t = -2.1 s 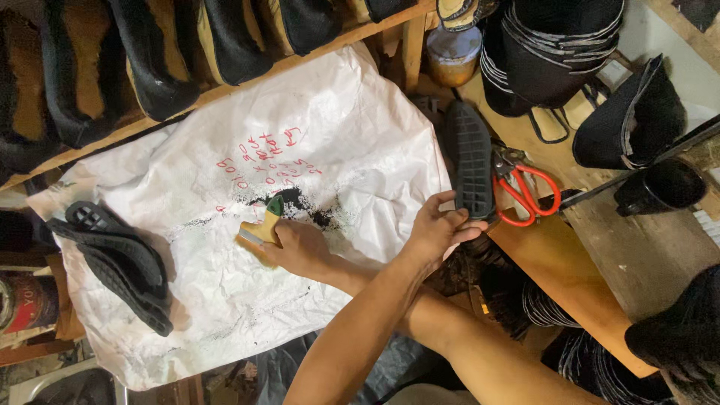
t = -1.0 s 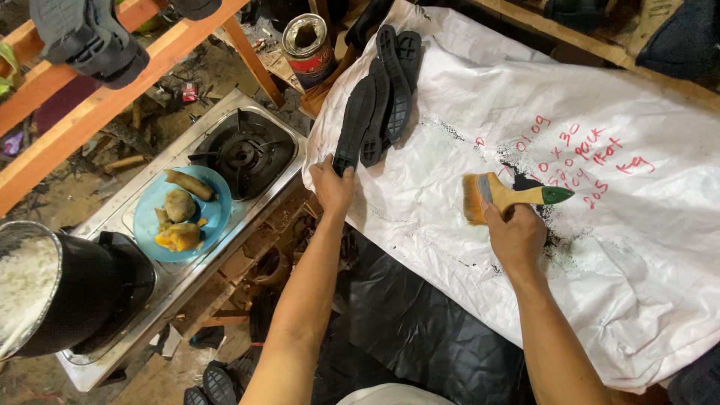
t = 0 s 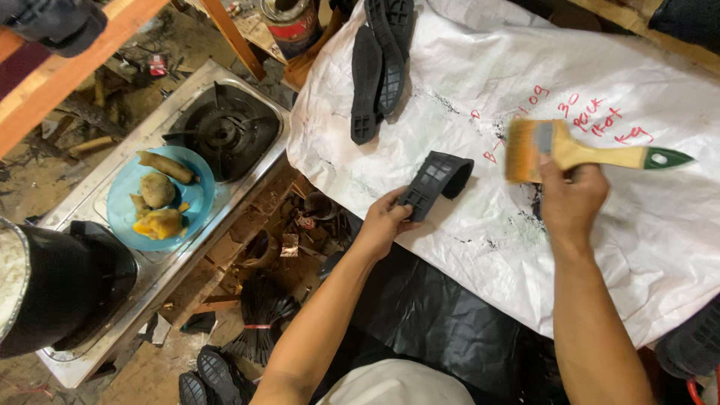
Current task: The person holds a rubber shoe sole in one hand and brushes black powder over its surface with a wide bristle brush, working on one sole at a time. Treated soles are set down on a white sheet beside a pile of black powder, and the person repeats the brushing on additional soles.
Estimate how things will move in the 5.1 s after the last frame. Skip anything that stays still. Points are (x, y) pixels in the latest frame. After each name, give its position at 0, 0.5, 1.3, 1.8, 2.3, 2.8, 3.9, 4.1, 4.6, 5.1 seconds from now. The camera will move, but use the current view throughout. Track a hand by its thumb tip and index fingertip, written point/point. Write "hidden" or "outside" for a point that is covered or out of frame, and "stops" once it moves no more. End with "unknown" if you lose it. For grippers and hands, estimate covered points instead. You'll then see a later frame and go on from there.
wide bristle brush with green-tipped wooden handle: (574, 152) (594, 128) (447, 180) (450, 160) (493, 123) (427, 193) (523, 131) (436, 175) (484, 110) (426, 176)
black rubber shoe sole: (434, 182) (457, 150) (448, 167) (434, 178) (436, 173) (439, 164) (429, 167) (434, 153) (430, 162) (438, 150)
left hand: (410, 206)/(413, 189) (435, 177)/(440, 154) (406, 214)/(407, 190) (400, 216)/(398, 194) (394, 211)/(390, 191) (395, 206)/(392, 187) (396, 193)/(398, 187) (398, 199)/(404, 191) (394, 198)/(401, 189) (394, 195)/(395, 182)
right hand: (541, 159)/(549, 155) (557, 137)/(570, 124) (439, 199)/(447, 193) (450, 168)/(460, 158) (475, 142)/(485, 134) (445, 187)/(444, 177) (500, 144)/(506, 140) (437, 179)/(444, 168) (463, 124)/(473, 120) (428, 183)/(432, 169)

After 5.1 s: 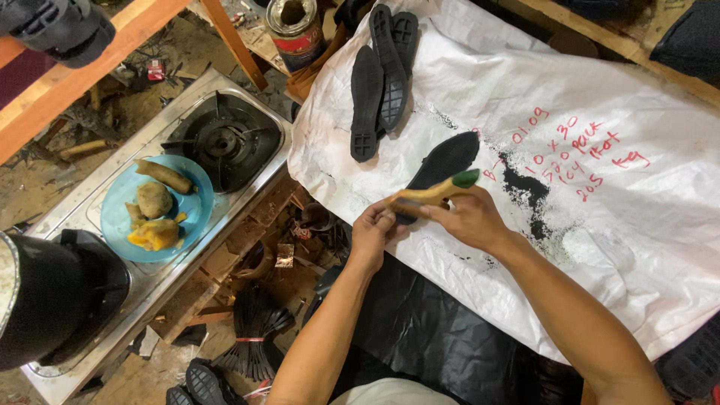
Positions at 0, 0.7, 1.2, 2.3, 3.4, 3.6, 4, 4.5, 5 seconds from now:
wide bristle brush with green-tipped wooden handle: (428, 197) (493, 135) (547, 152) (419, 219) (456, 168) (440, 175) (511, 134) (506, 147) (518, 158)
black rubber shoe sole: (440, 171) (427, 180) (428, 183) (441, 179) (431, 190) (430, 191) (435, 181) (430, 195) (423, 187)
left hand: (394, 213)/(395, 200) (396, 215)/(390, 195) (390, 201)/(397, 199) (394, 214)/(398, 204) (397, 213)/(401, 203) (396, 212)/(399, 202) (402, 227)/(398, 196) (411, 238)/(398, 209) (393, 205)/(407, 203)
right hand: (429, 204)/(433, 190) (469, 143)/(484, 138) (520, 159)/(525, 153) (441, 214)/(434, 201) (437, 184)/(447, 174) (442, 174)/(452, 161) (492, 143)/(506, 144) (488, 157)/(495, 152) (487, 174)/(490, 168)

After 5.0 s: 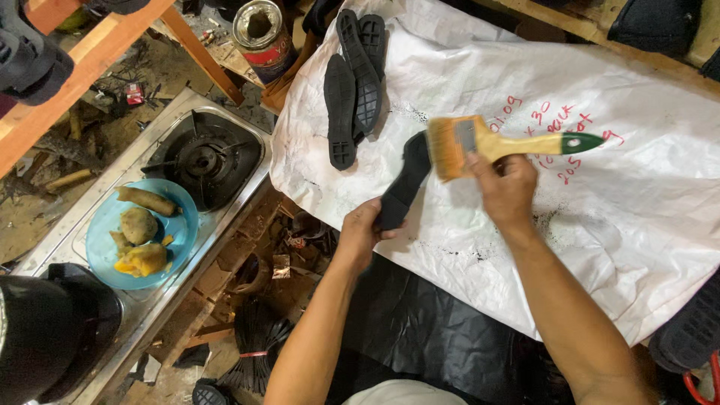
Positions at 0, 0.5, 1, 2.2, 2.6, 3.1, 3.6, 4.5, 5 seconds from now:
wide bristle brush with green-tipped wooden handle: (493, 145) (411, 178) (486, 124) (447, 148) (462, 134) (417, 179) (473, 134) (472, 145) (401, 182)
black rubber shoe sole: (405, 182) (405, 187) (415, 173) (413, 188) (416, 184) (424, 171) (412, 184) (413, 184) (385, 203)
left hand: (377, 203)/(392, 200) (373, 212)/(387, 214) (385, 211)/(386, 203) (394, 236)/(388, 214) (385, 224)/(377, 203) (391, 222)/(380, 197) (391, 214)/(385, 194) (389, 223)/(384, 207) (359, 212)/(370, 212)
right hand: (464, 163)/(467, 158) (409, 178)/(416, 172) (469, 133)/(477, 130) (437, 168)/(449, 164) (448, 145)/(457, 136) (413, 186)/(425, 184) (456, 151)/(462, 147) (460, 158)/(468, 156) (398, 192)/(407, 183)

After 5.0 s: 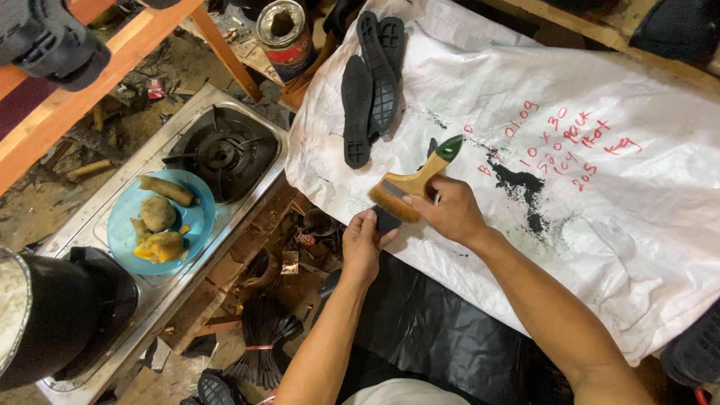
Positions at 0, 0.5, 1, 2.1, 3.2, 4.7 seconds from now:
wide bristle brush with green-tipped wooden handle: (414, 185) (438, 150) (464, 137) (450, 182) (450, 182) (427, 199)
black rubber shoe sole: (396, 205) (399, 197) (412, 187) (543, 307) (707, 346) (707, 346)
black rubber shoe sole: (357, 111) (357, 111) (357, 111) (357, 111) (357, 111) (439, 173)
left hand: (370, 213)/(380, 213) (369, 213)/(376, 215) (368, 214)/(375, 216) (511, 386)/(537, 373) (356, 167)/(336, 156) (401, 217)/(403, 199)
right hand: (410, 194)/(419, 186) (431, 153)/(443, 149) (454, 147)/(468, 142) (549, 306)/(573, 281) (489, 200)/(503, 185) (428, 203)/(428, 193)

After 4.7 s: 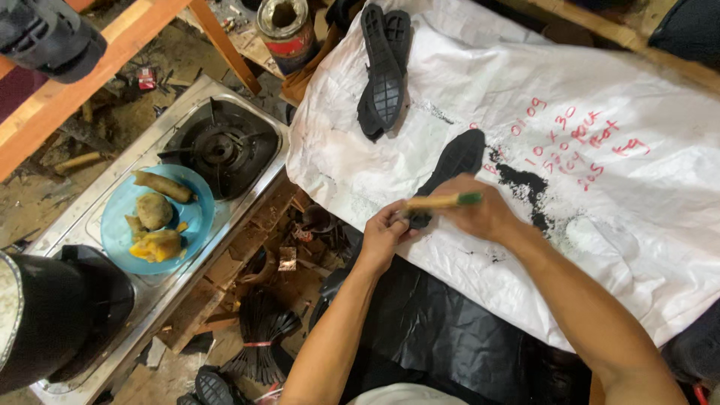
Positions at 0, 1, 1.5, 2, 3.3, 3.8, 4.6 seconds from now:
wide bristle brush with green-tipped wooden handle: (436, 202) (445, 189) (451, 158) (552, 125) (498, 131) (453, 168) (509, 118)
left hand: (408, 219)/(408, 200) (400, 211)/(399, 196) (398, 212)/(397, 197) (410, 203)/(410, 191) (400, 212)/(404, 200) (407, 210)/(403, 197) (410, 217)/(400, 193)
right hand: (437, 206)/(437, 196) (448, 204)/(440, 193) (460, 151)/(462, 140) (529, 129)/(535, 124) (475, 132)/(485, 133) (440, 177)/(442, 171) (489, 119)/(504, 118)

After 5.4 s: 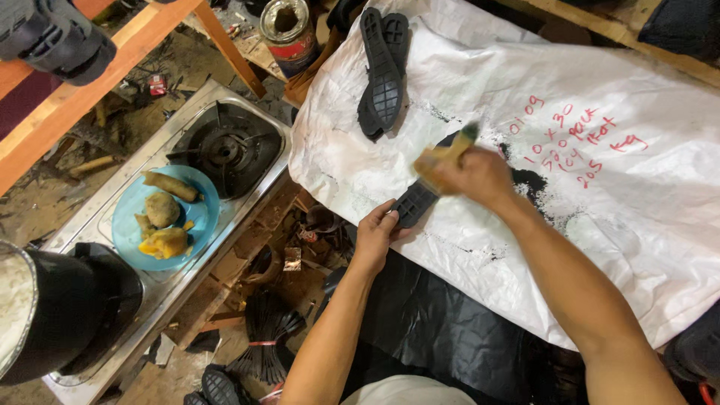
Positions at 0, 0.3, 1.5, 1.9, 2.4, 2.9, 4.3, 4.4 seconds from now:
wide bristle brush with green-tipped wooden handle: (446, 161) (426, 191) (536, 227) (545, 377) outside outside (548, 358) (543, 360)
black rubber shoe sole: (425, 189) (441, 170) (425, 207) (481, 281) outside (703, 354) (714, 333) (714, 333)
left hand: (396, 212)/(398, 200) (397, 215)/(402, 200) (406, 243)/(400, 209) (458, 312)/(457, 264) (688, 386)/(704, 341) (650, 375)/(663, 354) (390, 65)/(406, 48) (392, 60)/(392, 56)
right hand: (431, 167)/(437, 160) (421, 193)/(423, 177) (539, 225)/(530, 205) (579, 377)/(553, 334) outside outside (551, 348)/(542, 322) (543, 347)/(536, 326)

